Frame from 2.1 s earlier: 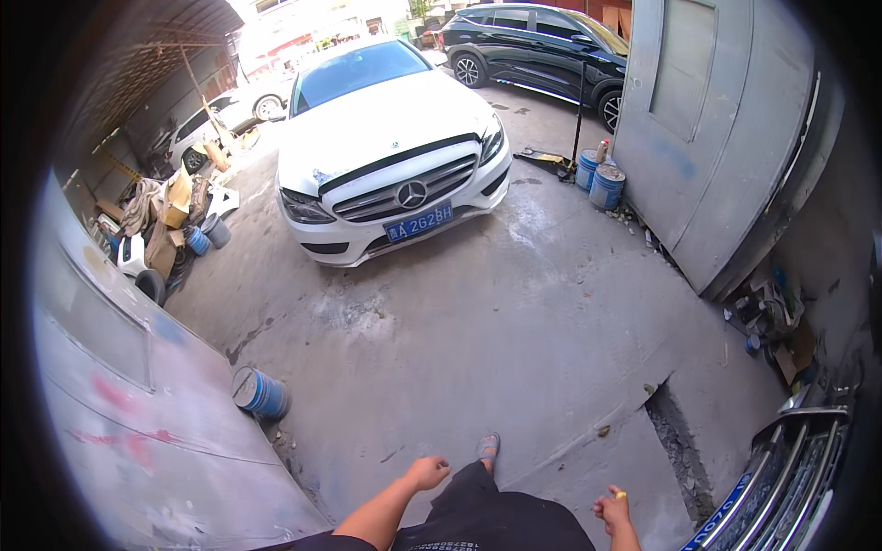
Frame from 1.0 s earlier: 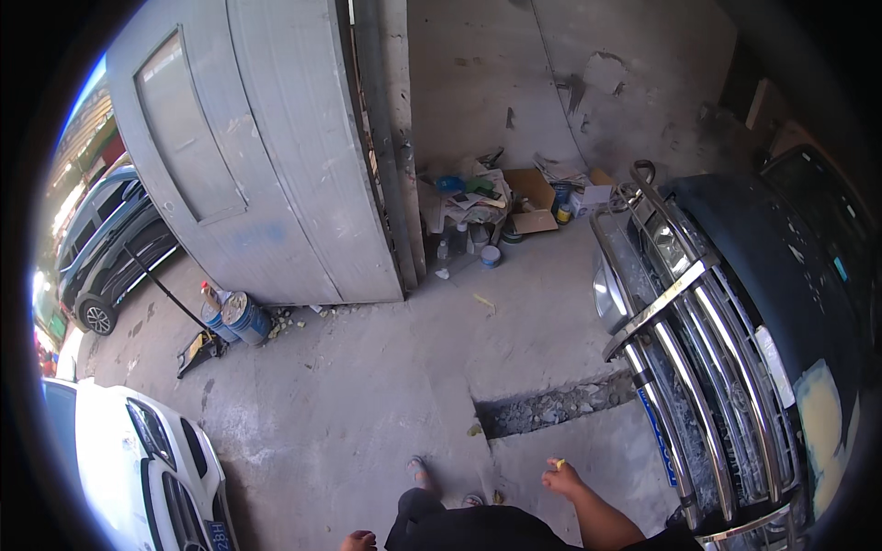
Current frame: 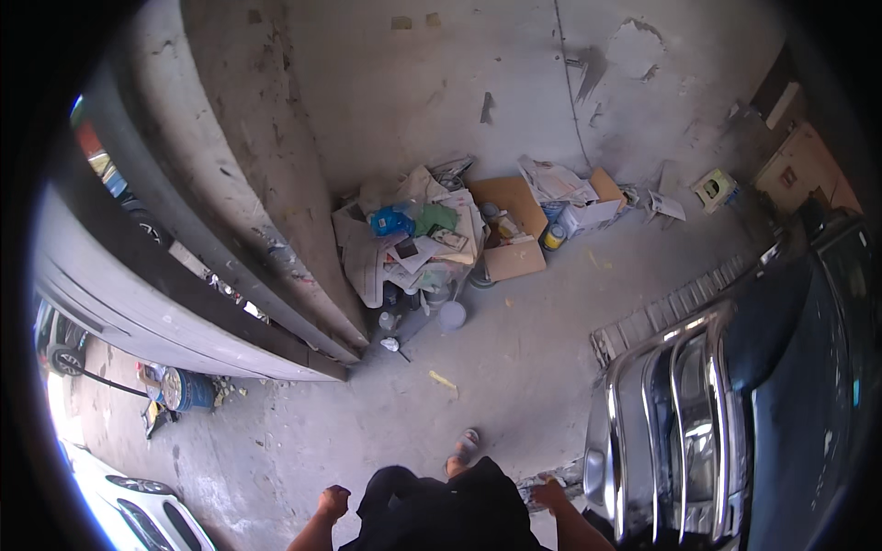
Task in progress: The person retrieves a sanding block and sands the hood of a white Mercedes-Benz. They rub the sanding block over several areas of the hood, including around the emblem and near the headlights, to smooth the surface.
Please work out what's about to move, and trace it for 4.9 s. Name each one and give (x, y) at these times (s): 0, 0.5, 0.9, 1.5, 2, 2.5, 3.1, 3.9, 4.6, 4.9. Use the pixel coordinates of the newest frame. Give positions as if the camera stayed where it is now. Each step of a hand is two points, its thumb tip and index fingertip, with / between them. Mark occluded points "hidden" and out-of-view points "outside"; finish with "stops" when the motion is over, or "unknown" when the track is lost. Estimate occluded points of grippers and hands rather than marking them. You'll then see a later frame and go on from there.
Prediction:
left hand: (347, 500)/(349, 495) (419, 395)/(408, 395) (460, 374)/(439, 373) (473, 378)/(459, 382) (474, 374)/(461, 381) (475, 374)/(461, 381) (474, 379)/(461, 380) (474, 381)/(462, 383) (392, 256)/(390, 247) (393, 256)/(393, 249)
right hand: (530, 487)/(537, 477) (539, 342)/(542, 329) (494, 247)/(494, 234) (455, 238)/(449, 222) (450, 239)/(441, 222) (450, 238)/(442, 221) (469, 241)/(466, 224) (465, 255)/(463, 232) (490, 260)/(490, 237) (513, 285)/(515, 263)

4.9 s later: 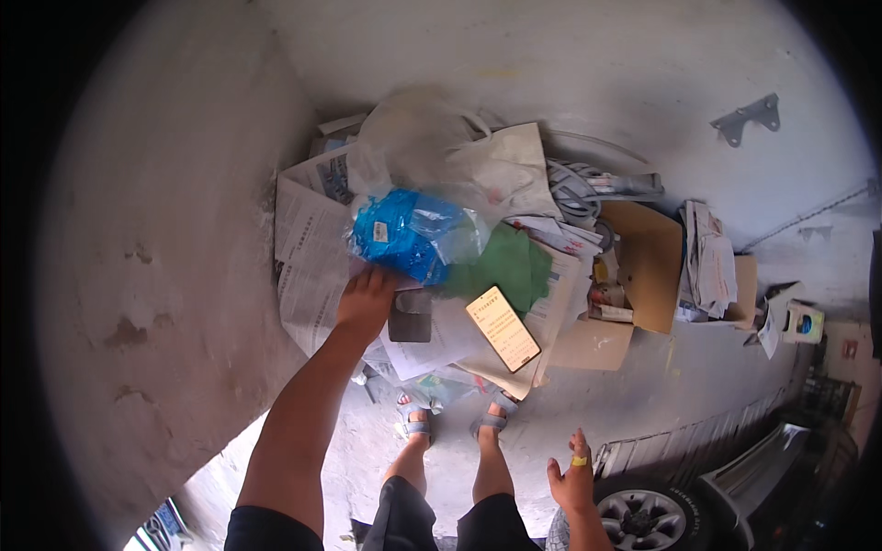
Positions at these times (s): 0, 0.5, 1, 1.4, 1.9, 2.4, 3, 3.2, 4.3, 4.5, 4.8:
purple sanding pad: (390, 278) (326, 258) (388, 486) outside hidden hidden hidden hidden outside (142, 546) (122, 521)
left hand: (383, 294)/(389, 279) (286, 259)/(293, 245) (334, 474)/(352, 459) outside unknown
right hand: (551, 464)/(581, 431) (538, 483)/(567, 453) (568, 484)/(582, 442) outside unknown

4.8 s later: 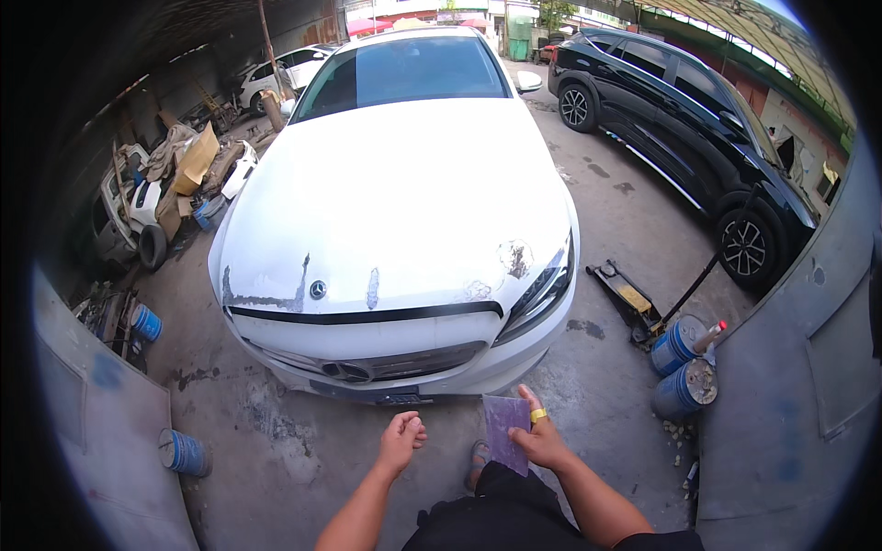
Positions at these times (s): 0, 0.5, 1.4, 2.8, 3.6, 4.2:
purple sanding pad: (507, 431) (503, 345) (478, 290) (478, 283) (484, 296) hidden
left hand: (415, 418)/(417, 414) (374, 330)/(365, 306) (383, 320)/(382, 283) (377, 320)/(378, 283) (374, 315)/(375, 280) (376, 310)/(376, 276)
right hand: (514, 431)/(522, 387) (507, 347)/(517, 311) (448, 293)/(466, 270) (453, 279)/(471, 260) (459, 292)/(479, 270) unknown

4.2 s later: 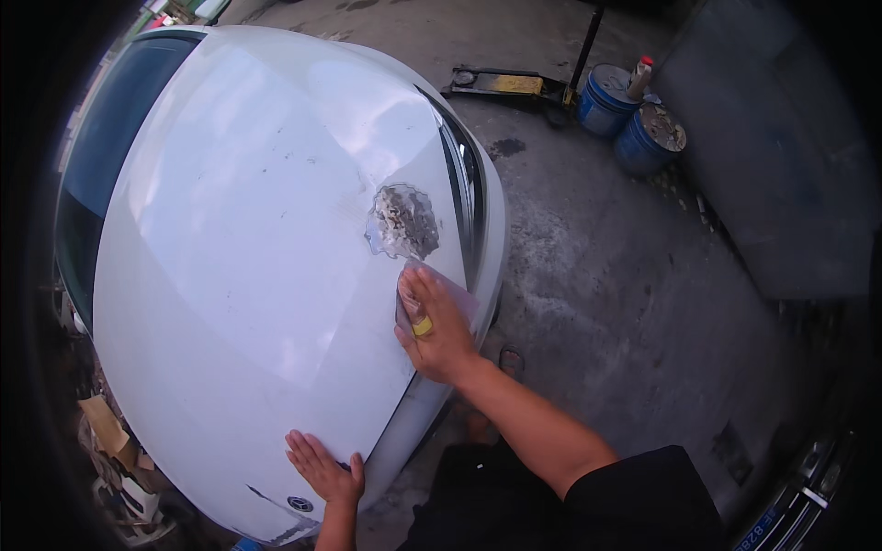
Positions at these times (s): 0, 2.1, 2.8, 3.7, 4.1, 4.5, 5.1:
purple sanding pad: hidden (445, 249) (447, 269) (446, 263) (436, 232) (425, 218) (381, 177)

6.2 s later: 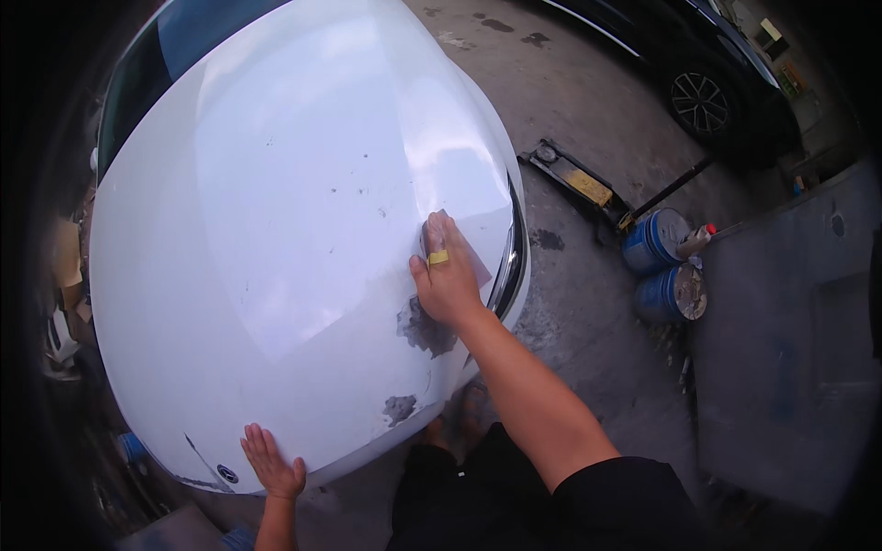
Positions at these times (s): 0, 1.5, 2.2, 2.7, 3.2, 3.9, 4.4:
purple sanding pad: (458, 252) (477, 306) (467, 335) (459, 356) (414, 312) (423, 263) (417, 259)
right hand: (416, 269)/(435, 226) (439, 295)/(466, 260) unknown

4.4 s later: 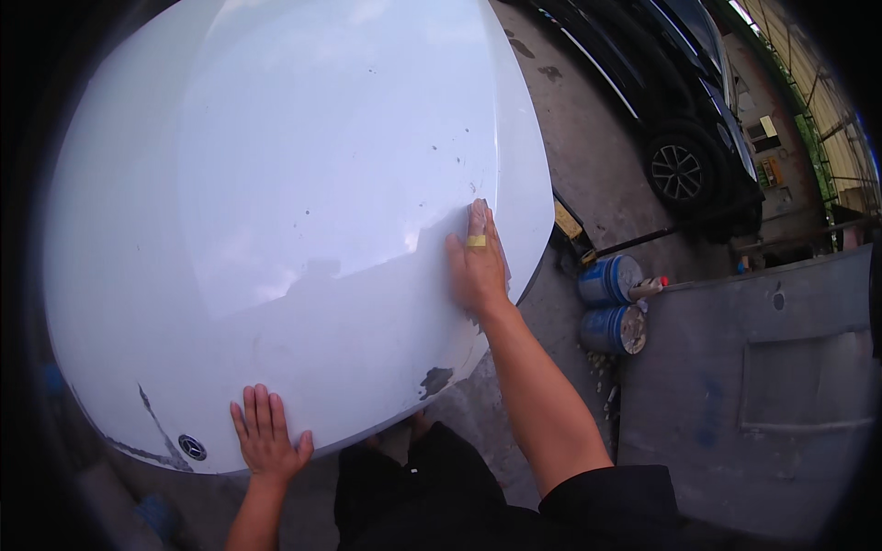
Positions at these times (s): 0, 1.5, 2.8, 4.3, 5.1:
purple sanding pad: (487, 240) (452, 250) (433, 331) (427, 310) (402, 374)
right hand: (450, 247)/(477, 210) (406, 271)/(427, 225) (389, 350)/(409, 304) (377, 327)/(397, 280) (364, 399)/(375, 357)

